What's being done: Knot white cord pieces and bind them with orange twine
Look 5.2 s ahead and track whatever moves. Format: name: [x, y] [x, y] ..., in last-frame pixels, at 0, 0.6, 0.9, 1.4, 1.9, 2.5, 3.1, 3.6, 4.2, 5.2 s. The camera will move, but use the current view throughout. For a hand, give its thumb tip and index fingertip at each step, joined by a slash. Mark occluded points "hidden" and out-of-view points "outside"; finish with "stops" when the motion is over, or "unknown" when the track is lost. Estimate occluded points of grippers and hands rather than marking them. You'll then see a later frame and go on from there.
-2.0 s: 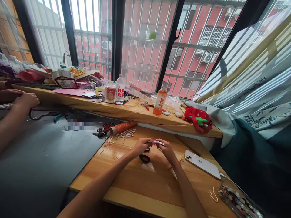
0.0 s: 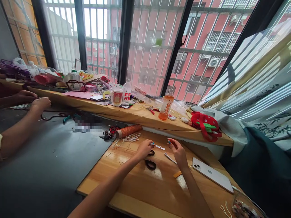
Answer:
left hand: [152, 146]/[154, 148] [155, 146]/[157, 150] [155, 145]/[157, 148] [155, 146]/[157, 148] [149, 135]/[150, 140] [153, 143]/[155, 144] [158, 145]/[158, 145] [156, 146]/[159, 143] [156, 147]/[159, 148] [155, 149]/[157, 150]
right hand: [169, 143]/[166, 140] [159, 150]/[155, 149] [160, 148]/[157, 147] [159, 147]/[157, 147] [161, 146]/[158, 146] [160, 148]/[156, 148] [158, 147]/[155, 149] [160, 149]/[157, 148] stops

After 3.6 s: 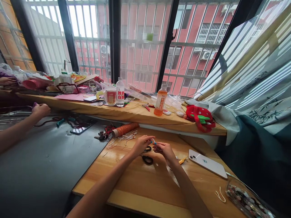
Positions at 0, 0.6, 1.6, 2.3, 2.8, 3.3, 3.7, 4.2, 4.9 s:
left hand: [151, 141]/[155, 138] [152, 142]/[154, 143] [151, 144]/[153, 145] [151, 146]/[153, 146] [152, 144]/[155, 144] [153, 148]/[157, 146] [149, 142]/[154, 139] [149, 140]/[151, 143] [149, 139]/[150, 143]

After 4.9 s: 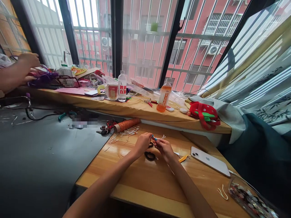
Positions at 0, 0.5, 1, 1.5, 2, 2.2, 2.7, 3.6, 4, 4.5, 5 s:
small knotted white cord bundle: [160, 138] [160, 138] [160, 137] [155, 135] [155, 137] [156, 137] [159, 134] [158, 140] [157, 141] [153, 139] [153, 139]
left hand: [152, 135]/[153, 139] [150, 135]/[152, 139] [150, 135]/[152, 139] [149, 133]/[150, 138] [148, 134]/[150, 136] [150, 134]/[151, 136] [151, 139]/[156, 136] [150, 141]/[153, 141] [151, 143]/[154, 142] [147, 138]/[151, 136] [149, 139]/[153, 138]
right hand: [156, 140]/[154, 139] [155, 140]/[154, 138] [155, 140]/[154, 139] [156, 143]/[154, 144] [152, 147]/[149, 144] [151, 143]/[152, 138] [155, 139]/[153, 141] [156, 145]/[154, 148] [154, 146]/[154, 152] [155, 141]/[153, 144] [157, 139]/[156, 143]

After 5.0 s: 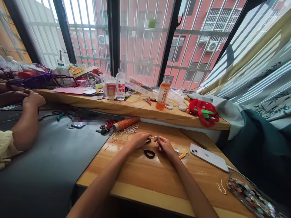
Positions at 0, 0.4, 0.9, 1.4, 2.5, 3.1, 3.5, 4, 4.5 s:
black-handled scissors: [147, 150] [147, 150] [147, 150] [147, 150] [151, 144] [153, 144] [153, 144] [154, 144] [157, 138]
small knotted white cord bundle: [153, 137] [151, 140] [154, 138] [153, 133] [147, 128] [146, 133] [146, 134] [145, 133] [148, 136]
left hand: [149, 138]/[152, 136] [148, 138]/[152, 139] [139, 126]/[141, 123] [156, 139]/[156, 141] [142, 125]/[143, 127] [143, 127]/[145, 130] [144, 128]/[145, 131] [143, 129]/[145, 131] [147, 131]/[146, 130]
right hand: [157, 137]/[155, 141] [156, 145]/[156, 149] [157, 139]/[154, 141] [157, 137]/[154, 135] [154, 149]/[148, 143] [150, 146]/[147, 143] [151, 146]/[149, 145] [153, 145]/[152, 148] [154, 139]/[154, 136]

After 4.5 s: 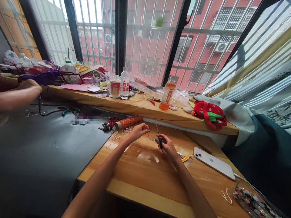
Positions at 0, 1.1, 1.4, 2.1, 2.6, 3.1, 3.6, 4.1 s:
black-handled scissors: [160, 139] [162, 140] [158, 143] [159, 142] [161, 142] [152, 148] stops
small knotted white cord bundle: [150, 136] [150, 126] [153, 127] [153, 128] [150, 127] [151, 129] [157, 138] [161, 139]
left hand: [149, 131]/[149, 130] [151, 127]/[152, 128] [152, 129]/[153, 129] [152, 130]/[152, 130] [149, 129]/[149, 130] [148, 127]/[149, 129] [154, 134]/[156, 138] [157, 142]/[159, 146]
right hand: [156, 139]/[156, 136] [157, 139]/[155, 140] [153, 141]/[151, 143] [154, 140]/[154, 146] [155, 139]/[156, 144] [155, 153]/[151, 141] [161, 136]/[159, 140] [164, 135]/[163, 137]

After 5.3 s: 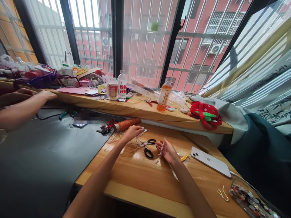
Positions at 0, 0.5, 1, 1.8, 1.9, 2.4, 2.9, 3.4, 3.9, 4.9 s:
black-handled scissors: [146, 147] [146, 147] [146, 147] [146, 147] [146, 147] [146, 147] [146, 147] [152, 143] [181, 125] [173, 138]
bunch of white cord pieces: [140, 137] [139, 142] [151, 135] [142, 133] [148, 131] [171, 145] [166, 143] [157, 141] [187, 134] [176, 133]
left hand: [143, 129]/[143, 134] [133, 132]/[135, 130] [150, 132]/[153, 133] [139, 135]/[136, 138] [145, 136]/[143, 139] [146, 136]/[147, 131] [142, 162]/[147, 150] [143, 163]/[147, 151] [148, 143]/[148, 134] [160, 159]/[162, 147]
right hand: [163, 139]/[162, 141] [158, 142]/[159, 140] [159, 136]/[158, 137] [159, 136]/[156, 141] [157, 136]/[153, 141] [168, 135]/[168, 140] [161, 138]/[160, 139] [163, 144]/[161, 142] [185, 134]/[184, 134] [177, 137]/[177, 136]

